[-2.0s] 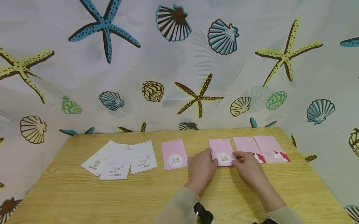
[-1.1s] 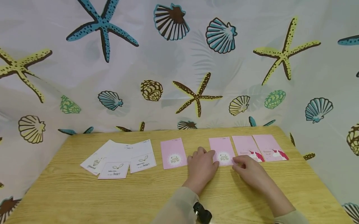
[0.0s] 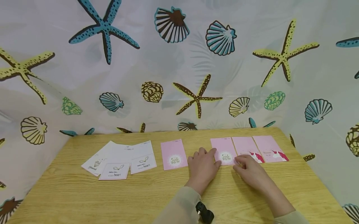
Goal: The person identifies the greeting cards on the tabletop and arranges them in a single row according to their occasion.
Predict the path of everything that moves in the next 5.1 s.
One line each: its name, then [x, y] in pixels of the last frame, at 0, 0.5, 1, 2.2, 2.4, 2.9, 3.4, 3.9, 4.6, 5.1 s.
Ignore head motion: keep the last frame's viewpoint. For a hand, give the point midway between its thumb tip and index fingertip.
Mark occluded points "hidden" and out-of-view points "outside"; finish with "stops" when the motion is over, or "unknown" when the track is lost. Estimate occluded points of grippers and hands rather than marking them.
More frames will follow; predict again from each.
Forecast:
left hand: [205, 151] [200, 150] [184, 148] [155, 153] [156, 155] [157, 157] stops
right hand: [218, 158] [217, 154] [208, 150] [181, 150] [179, 150] [178, 151] [176, 153] stops

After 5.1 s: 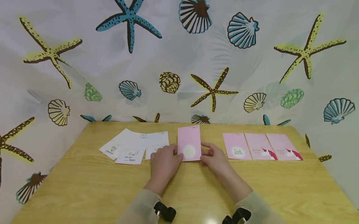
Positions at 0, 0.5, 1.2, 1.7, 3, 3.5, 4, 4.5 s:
pink card with white circle: [189, 144] [192, 142] [202, 140] [210, 139] [213, 145] stops
left hand: [170, 149] [173, 144] [181, 141] [189, 139] [193, 146] stops
right hand: [189, 146] [192, 143] [201, 143] [209, 141] [211, 146] stops

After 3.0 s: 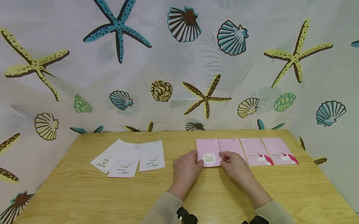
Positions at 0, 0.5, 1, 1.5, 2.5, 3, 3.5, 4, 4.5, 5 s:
left hand: [188, 153] [188, 153] [189, 153] [189, 153] [189, 152] [181, 148] [161, 148] [141, 150] [134, 152] [132, 155]
right hand: [207, 153] [207, 154] [205, 154] [205, 154] [206, 153] [201, 150] [187, 149] [170, 151] [157, 151] [154, 151]

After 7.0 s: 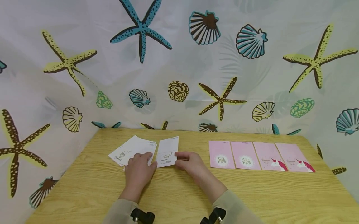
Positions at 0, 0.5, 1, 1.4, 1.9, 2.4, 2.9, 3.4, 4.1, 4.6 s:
white card with heart lettering: [167, 152] [168, 150] [171, 147] [181, 144] [193, 143] [197, 147] [197, 150] stops
left hand: [147, 154] [147, 150] [152, 149] [162, 146] [173, 146] [176, 148] [177, 151] stops
right hand: [166, 154] [167, 150] [171, 149] [180, 147] [191, 148] [195, 151] [195, 154] stops

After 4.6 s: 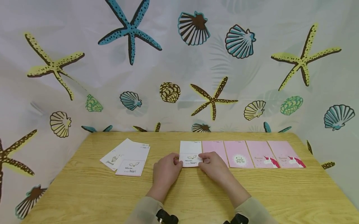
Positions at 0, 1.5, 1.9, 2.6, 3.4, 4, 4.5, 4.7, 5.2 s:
left hand: [171, 156] [173, 155] [164, 151] [132, 150] [117, 154] [118, 158] stops
right hand: [188, 155] [187, 155] [184, 153] [164, 150] [144, 156] [140, 158] [139, 159] stops

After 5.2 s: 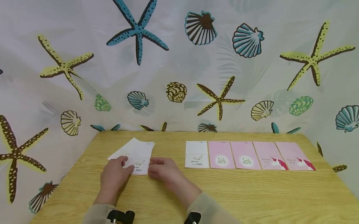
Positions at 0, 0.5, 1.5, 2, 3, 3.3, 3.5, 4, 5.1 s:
white card with heart lettering: [140, 158] [139, 158] [139, 153] [153, 148] [170, 150] [170, 151] [170, 151] [171, 153] [171, 154]
left hand: [126, 157] [126, 157] [126, 154] [137, 150] [153, 150] [153, 152] [153, 152] stops
right hand: [143, 158] [141, 160] [143, 158] [156, 152] [171, 152] [171, 154] stops

